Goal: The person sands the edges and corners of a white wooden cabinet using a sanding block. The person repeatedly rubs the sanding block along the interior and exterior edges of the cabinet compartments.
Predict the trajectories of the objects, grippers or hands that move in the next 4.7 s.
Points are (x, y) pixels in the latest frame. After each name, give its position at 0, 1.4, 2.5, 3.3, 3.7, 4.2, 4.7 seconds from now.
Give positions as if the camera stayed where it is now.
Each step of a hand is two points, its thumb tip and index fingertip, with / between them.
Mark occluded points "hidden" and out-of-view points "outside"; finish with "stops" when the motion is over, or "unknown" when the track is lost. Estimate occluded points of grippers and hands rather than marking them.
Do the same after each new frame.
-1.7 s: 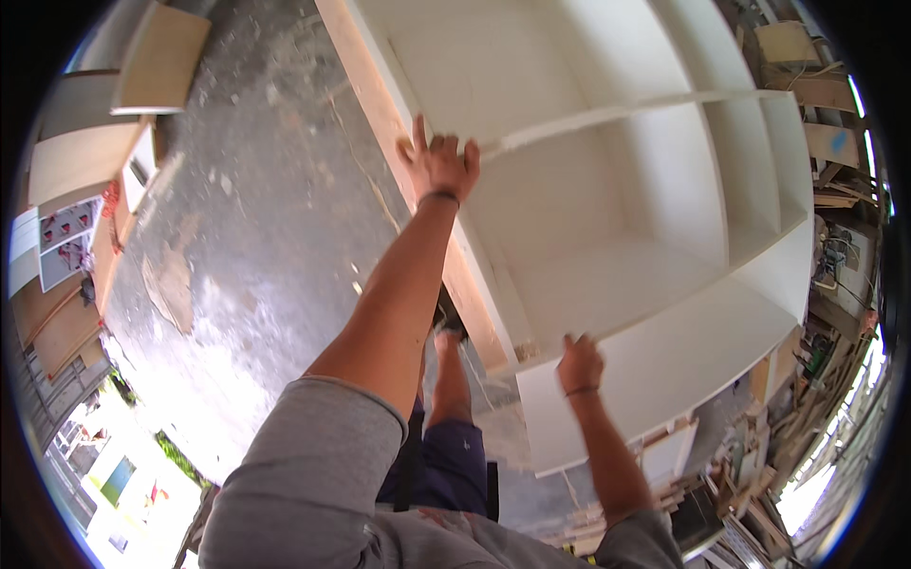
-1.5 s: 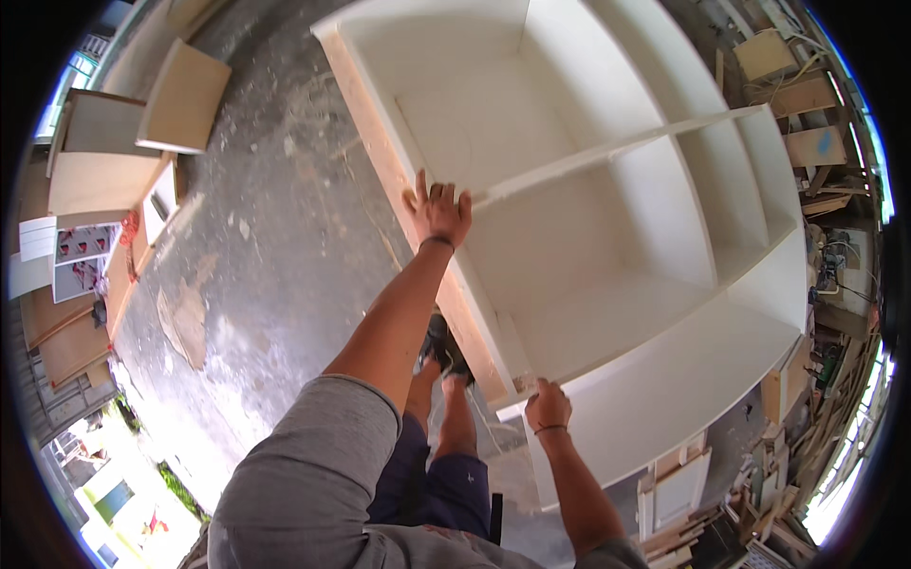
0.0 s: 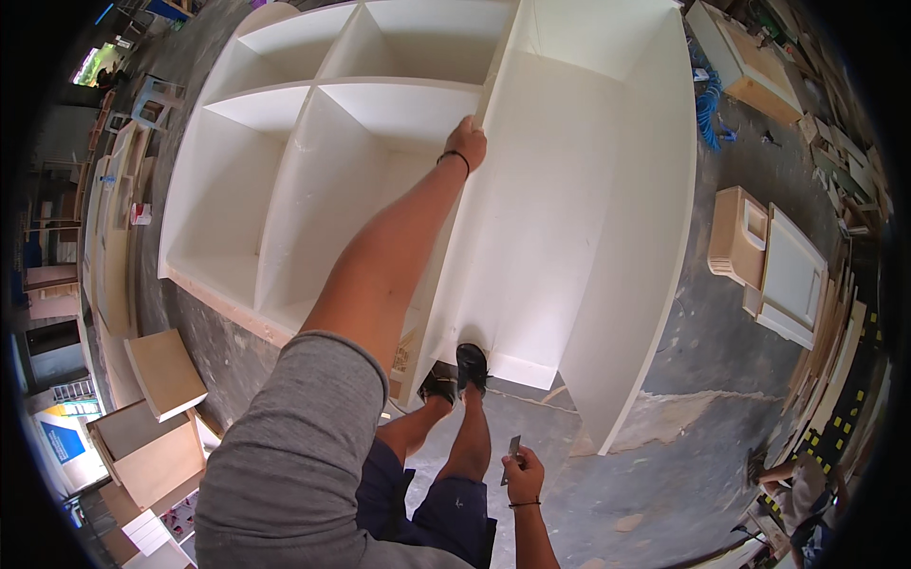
small flat gray metal blade: (512, 452) (486, 451) (447, 373) (439, 333) (434, 370) (427, 364) (435, 339)
left hand: (480, 129)/(470, 117) (424, 397)/(411, 369) (259, 274)/(251, 279) (261, 267)/(252, 273) (265, 262)/(255, 267) (257, 269)/(248, 274) (260, 268)/(251, 274)
right hand: (504, 458)/(511, 449) (480, 436)/(481, 433) (449, 382)/(454, 379) (440, 336)/(451, 338) (434, 376)/(445, 379) (429, 366)/(438, 368) (436, 342)/(449, 345)

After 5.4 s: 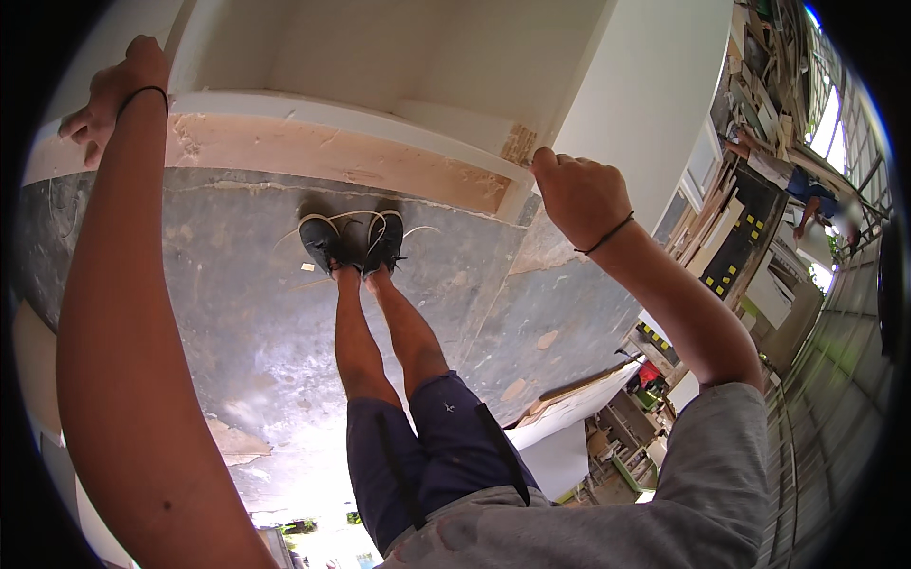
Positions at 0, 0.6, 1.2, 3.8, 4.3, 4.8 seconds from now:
small flat gray metal blade: (531, 162) (570, 96) (562, 108) (554, 126) (535, 161) (536, 156)
right hand: (542, 169)/(557, 173) (574, 109)/(589, 116) (569, 116)/(582, 123) (572, 141)/(579, 142) (561, 167)/(565, 168) (560, 163)/(565, 165)

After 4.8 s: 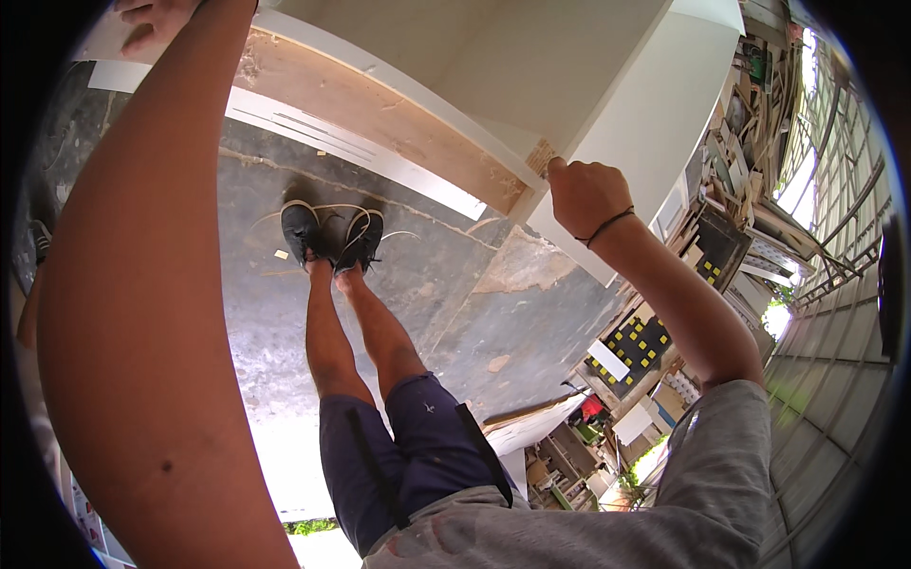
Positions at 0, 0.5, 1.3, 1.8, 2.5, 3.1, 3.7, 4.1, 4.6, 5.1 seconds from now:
small flat gray metal blade: (547, 171) (584, 128) (594, 115) (554, 157) (553, 167) (549, 177) (566, 139) (548, 181) (592, 120) (612, 78)
right hand: (567, 180)/(570, 183) (592, 146)/(592, 142) (601, 138)/(601, 134) (575, 160)/(580, 158) (577, 172)/(578, 171) (568, 187)/(572, 187) (582, 143)/(589, 145) (561, 181)/(566, 182) (600, 131)/(603, 131) (618, 99)/(618, 96)

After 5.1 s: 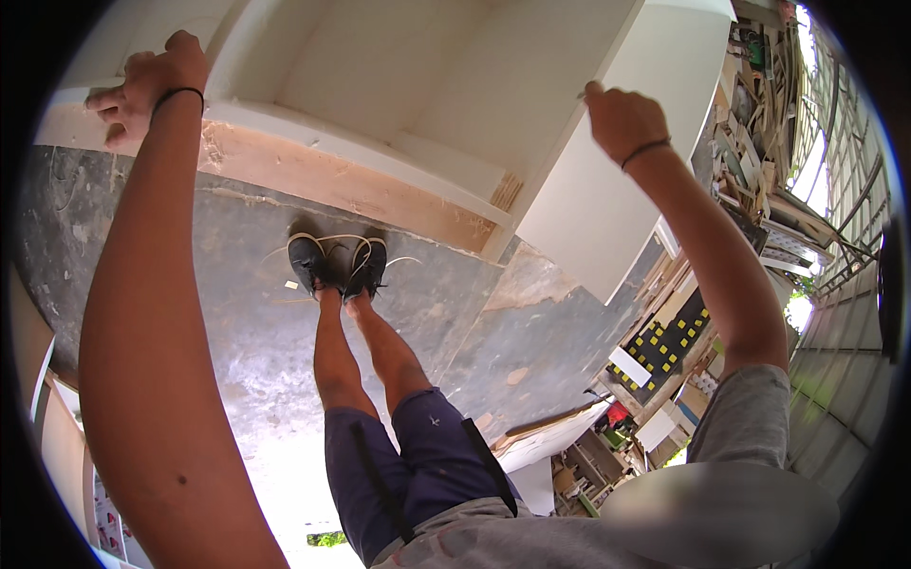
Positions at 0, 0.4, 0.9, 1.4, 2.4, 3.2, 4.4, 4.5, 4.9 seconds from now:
small flat gray metal blade: (582, 95) (564, 106) (531, 167) (565, 110) (552, 156) (590, 52) (583, 233) (570, 245) (512, 322)
left hand: (175, 50)/(147, 68) (172, 49)/(144, 64) (173, 51)/(147, 64) (178, 51)/(148, 60) (170, 57)/(141, 75) (170, 60)/(142, 87) (159, 52)/(118, 67) (159, 49)/(115, 59) (523, 172)/(533, 131)
right hand: (590, 117)/(590, 114) (581, 113)/(583, 110) (555, 156)/(555, 156) (582, 111)/(581, 108) (563, 155)/(566, 154) (608, 71)/(605, 71) (579, 236)/(577, 235) (570, 249)/(567, 249) (510, 326)/(507, 325)

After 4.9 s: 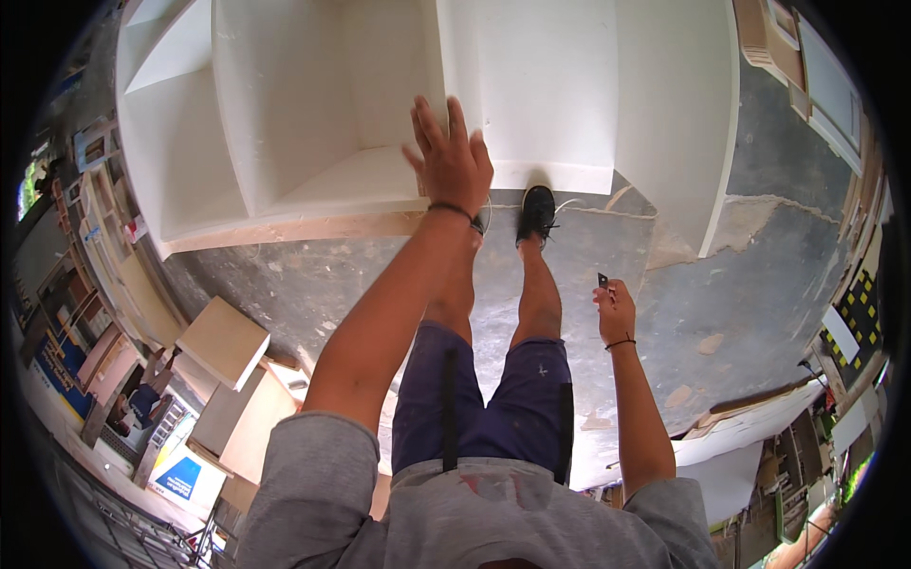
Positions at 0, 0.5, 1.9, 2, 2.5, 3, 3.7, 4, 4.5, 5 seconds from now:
small flat gray metal blade: (605, 284) (616, 296) (609, 282) (615, 290) (652, 377) (659, 366) (705, 370) (689, 377) (698, 379) (735, 323)
left hand: (479, 139)/(453, 101) (468, 245)/(449, 205) (472, 272)/(446, 222) (472, 310)/(446, 261) (477, 354)/(464, 327) (458, 378)/(465, 355) (626, 329)/(595, 301) (684, 205)/(654, 185) (681, 239)/(673, 237) (695, 270)/(685, 244)
right hand: (599, 290)/(601, 288) (613, 299)/(612, 297) (598, 295)/(604, 289) (610, 302)/(612, 293) (649, 383)/(646, 379) (653, 377)/(657, 366) (701, 375)/(697, 369) (685, 383)/(681, 376) (695, 382)/(696, 374) (732, 331)/(726, 317)

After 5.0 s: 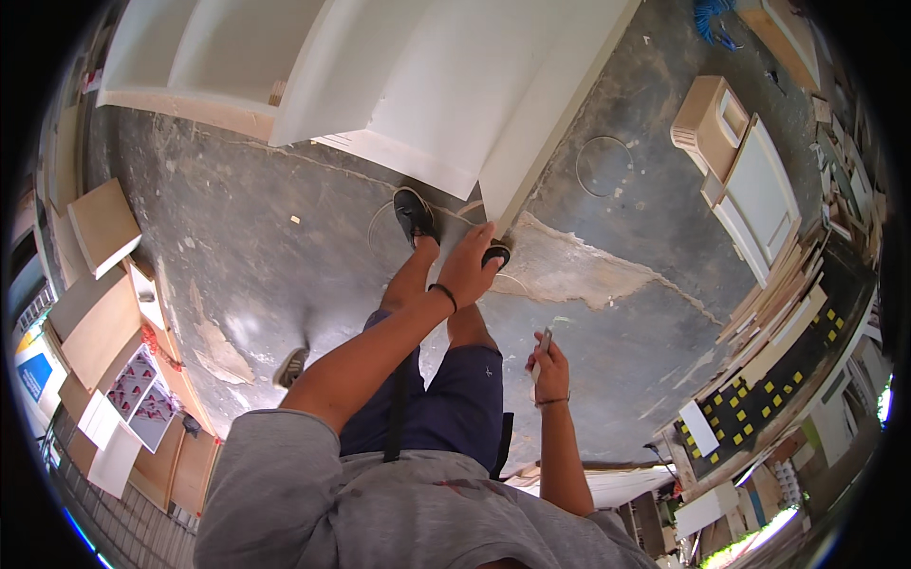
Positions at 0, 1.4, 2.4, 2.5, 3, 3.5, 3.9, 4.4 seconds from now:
small flat gray metal blade: (544, 344) (564, 118) (570, 89) (578, 71) (604, 47) (470, 289) (578, 110) (602, 62)
left hand: (496, 260)/(493, 233) (278, 89)/(261, 98) (278, 88)/(266, 100) (278, 87)/(266, 100) (279, 87)/(264, 98) (282, 86)/(267, 97) (281, 85)/(267, 95) (285, 82)/(269, 90)
right hand: (536, 350)/(535, 336) (578, 128)/(569, 119) (583, 90)/(585, 86) (596, 79)/(591, 76) (623, 58)/(610, 49) (480, 299)/(480, 292) (596, 125)/(583, 110) (614, 76)/(605, 68)

